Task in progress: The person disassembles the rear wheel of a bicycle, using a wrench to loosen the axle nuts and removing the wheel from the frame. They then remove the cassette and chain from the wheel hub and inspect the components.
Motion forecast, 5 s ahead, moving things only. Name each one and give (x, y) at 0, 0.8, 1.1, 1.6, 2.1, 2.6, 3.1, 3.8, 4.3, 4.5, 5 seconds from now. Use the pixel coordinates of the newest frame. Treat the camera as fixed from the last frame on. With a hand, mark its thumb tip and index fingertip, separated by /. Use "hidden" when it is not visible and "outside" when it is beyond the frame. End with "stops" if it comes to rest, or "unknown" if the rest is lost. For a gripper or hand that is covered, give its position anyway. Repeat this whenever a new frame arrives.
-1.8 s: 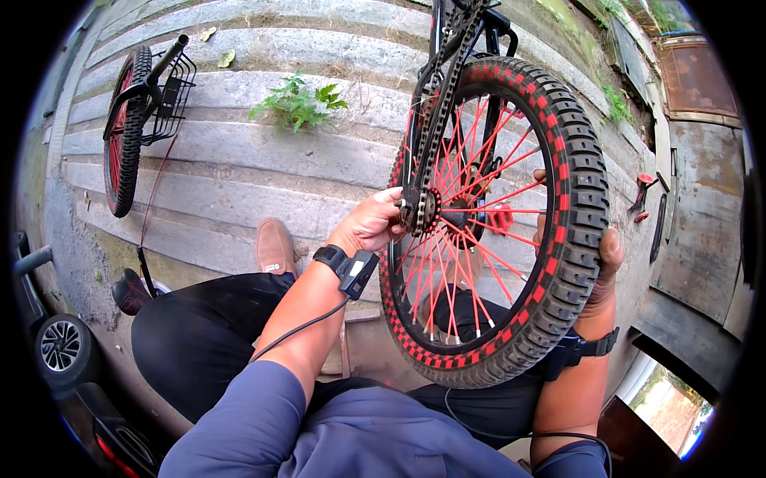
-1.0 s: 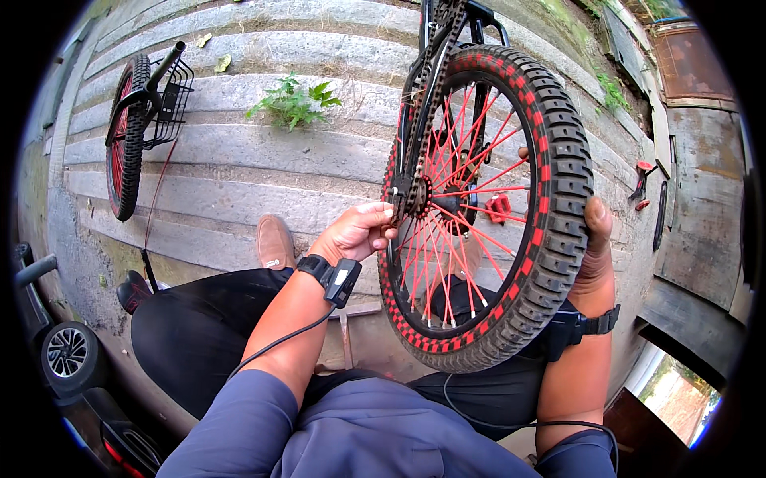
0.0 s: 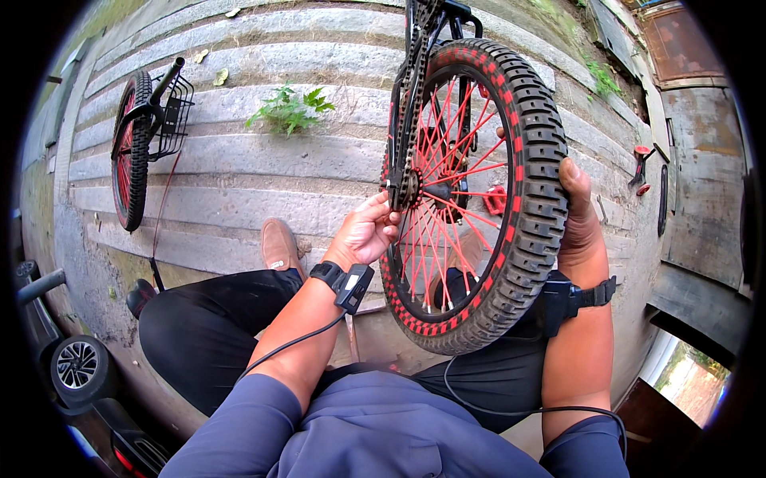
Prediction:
rear bicycle wheel with red spokes: (473, 194) (477, 200) (481, 201) stops
bicycle chain: (409, 103) (420, 108) (425, 111) (428, 115) (430, 116) (431, 113) (423, 113) (425, 108) (430, 107) (426, 113) (414, 111)
left hand: (389, 203)/(396, 192) (392, 216)/(389, 211) (395, 213)/(390, 209) (403, 205)/(392, 210) (395, 204)/(383, 199) (389, 208)/(375, 207) (377, 212)/(369, 207) (380, 194)/(376, 176) (375, 196)/(377, 187) (374, 207)/(373, 199) (354, 171)/(348, 161)
right hand: (566, 158)/(511, 150) (557, 153)/(508, 150) (552, 147)/(510, 154) (552, 146)/(509, 155) (546, 147)/(501, 154) (547, 147)/(496, 154) (554, 148)/(498, 144) (552, 151)/(509, 159) (556, 143)/(515, 153) stops

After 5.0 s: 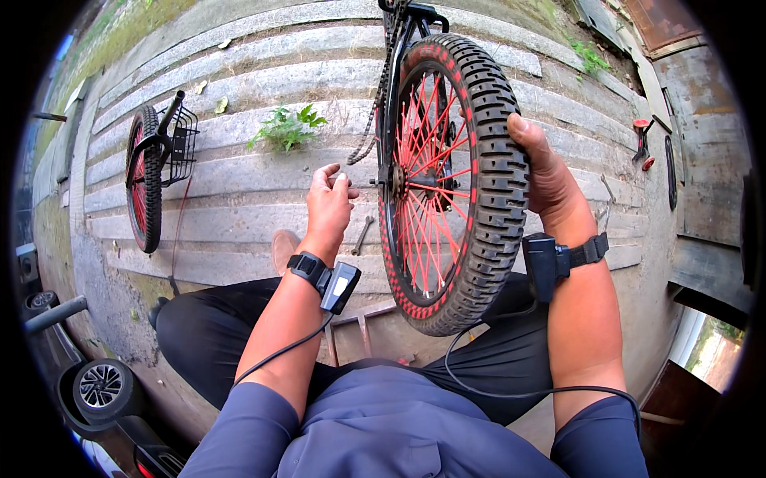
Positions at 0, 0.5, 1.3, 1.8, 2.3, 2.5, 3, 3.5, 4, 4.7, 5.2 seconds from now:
rear bicycle wheel with red spokes: (452, 183) (443, 192) (396, 188) (373, 185) (368, 171) (367, 157) (354, 142) (366, 144) (365, 180) (365, 178) (365, 185)
small metal axle bracket and nuts: hidden hidden (450, 173) (450, 173) (450, 173) (450, 173) (449, 174) (459, 152) (548, 86) (540, 81) (532, 100)
left hand: (346, 175)/(341, 167) (409, 145)/(393, 121) (406, 212)/(343, 118) (364, 214)/(311, 122) (350, 220)/(298, 130) (354, 220)/(283, 135) (350, 267)/(322, 187) (365, 231)/(290, 142) (359, 212)/(314, 118) (360, 216)/(316, 119) (351, 212)/(311, 118)
right hand: (510, 114)/(480, 135) (466, 102)/(430, 118) (506, 133)/(493, 118) (489, 132)/(485, 135) (483, 171)/(483, 176) (462, 180)/(463, 181) (444, 184)/(454, 181) (459, 150)/(457, 151) (547, 100)/(533, 88) (534, 103)/(515, 72) (523, 106)/(507, 78)

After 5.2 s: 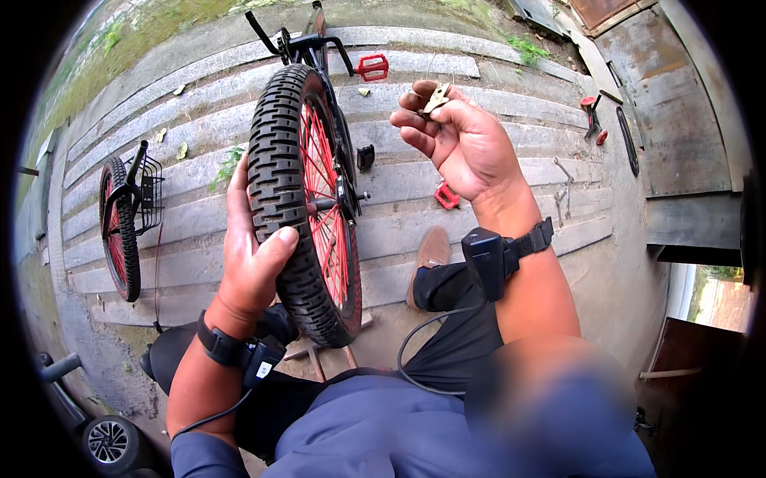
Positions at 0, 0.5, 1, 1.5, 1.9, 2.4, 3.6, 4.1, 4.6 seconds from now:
rear bicycle wheel with red spokes: (305, 206) (304, 206) (303, 207) (301, 205) (298, 205) (297, 200) (292, 211) (234, 227) (152, 277)
black and red bicycle frame: (310, 50) (310, 50) (310, 50) (310, 50) (310, 50) (303, 49) (316, 41) (329, 57) (330, 87)
small metal axle bracket and nuts: (433, 102) (425, 109) (420, 135) hidden hidden hidden hidden hidden hidden
left hand: (292, 228)/(256, 155) (292, 229)/(256, 158) (292, 227)/(254, 155) (300, 228)/(258, 153) (300, 229)/(256, 156) (310, 225)/(264, 154) (319, 269)/(264, 170) (214, 309)/(206, 180) (77, 384)/(89, 245)
right hand: (437, 109)/(419, 87) (443, 87)/(413, 89) (413, 108)/(398, 106) (354, 176)/(356, 164) (352, 163)/(361, 157) (341, 144)/(356, 172) (350, 127)/(360, 162) (358, 131)/(372, 162) (358, 129)/(373, 160)

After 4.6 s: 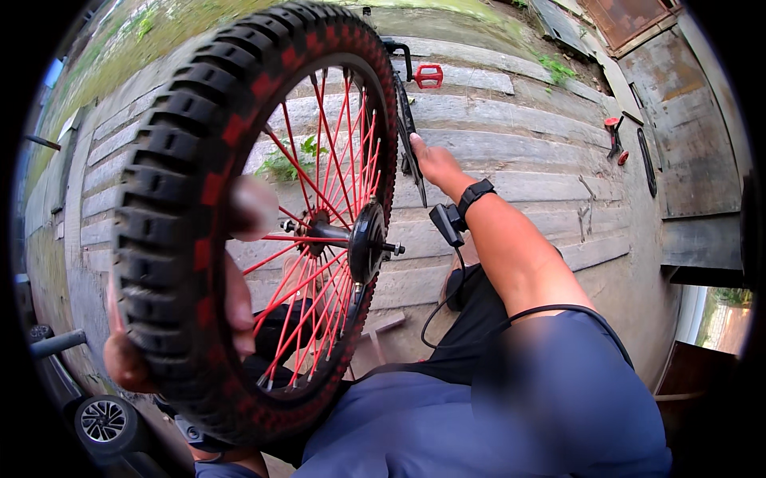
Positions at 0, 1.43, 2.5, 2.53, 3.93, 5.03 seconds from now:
rear bicycle wheel with red spokes: (269, 227) (158, 245) (186, 226) (188, 225) (221, 210) (213, 207)
black and red bicycle frame: (401, 90) (382, 88) (373, 115) (374, 116) (381, 111) (381, 111)
small metal axle bracket and nuts: hidden hidden hidden hidden (373, 217) (355, 206)
right hand: (414, 133)/(422, 164) (408, 136)/(430, 154) (408, 194)/(432, 187) (407, 195)/(432, 187) (372, 207)/(363, 209) (339, 185)/(335, 199)

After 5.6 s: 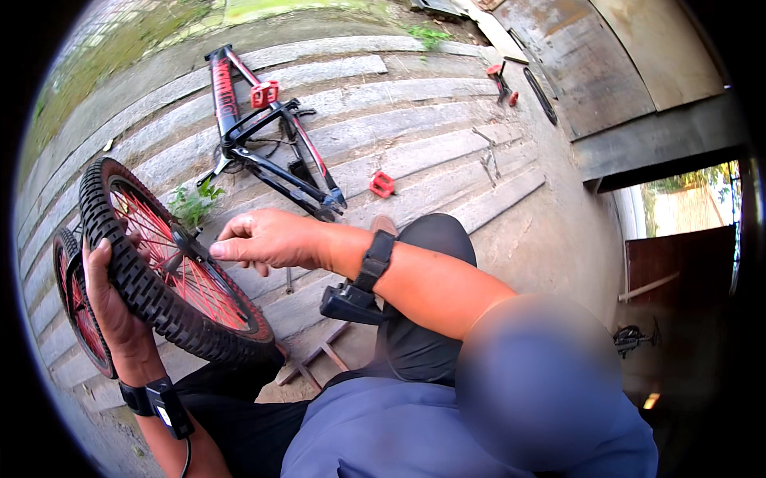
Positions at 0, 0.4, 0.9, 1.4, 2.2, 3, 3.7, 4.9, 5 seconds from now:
rear bicycle wheel with red spokes: (174, 257) (215, 244) (207, 248) (188, 233) (188, 233) (188, 233) (188, 233) (242, 213) (232, 219)
small metal axle bracket and nuts: hidden hidden hidden hidden (270, 208) (279, 215) (281, 216) (175, 172) (47, 241)
left hand: (102, 240)/(113, 220) (130, 216)/(145, 199) (152, 206)/(137, 194) (212, 221)/(218, 202) (263, 216)/(258, 188) (267, 221)/(269, 203) (274, 221)/(273, 210) (147, 198)/(145, 176) (32, 272)/(29, 245)
right hand: (209, 254)/(220, 261) (201, 254)/(204, 248) (221, 284)/(213, 226) (235, 267)/(224, 234) (305, 120)/(228, 176) (297, 136)/(235, 181) (295, 136)/(240, 178) (276, 169)/(268, 148) (273, 177)/(276, 142)

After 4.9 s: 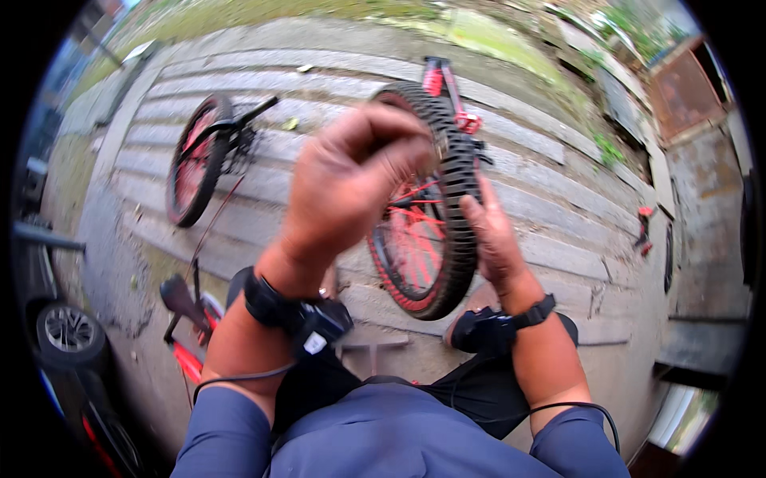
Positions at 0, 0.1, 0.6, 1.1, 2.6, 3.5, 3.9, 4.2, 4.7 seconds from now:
rear bicycle wheel with red spokes: (425, 206) (414, 204) (375, 212) (375, 212) (424, 194) stops
small metal axle bracket and nuts: (438, 148) (278, 92) (201, 331) hidden hidden hidden hidden hidden hidden
left hand: (403, 146)/(412, 131) (237, 96)/(251, 76) (196, 323)/(198, 324) (207, 361)/(210, 362) (370, 205)/(357, 192) (376, 211)/(362, 200) (373, 209)/(361, 198) (373, 207)/(360, 195) (375, 206)/(371, 196)
right hand: (469, 193)/(464, 172) (463, 198)/(472, 172) (470, 190)/(479, 165) (480, 186)/(484, 165) (468, 202)/(481, 173) stops

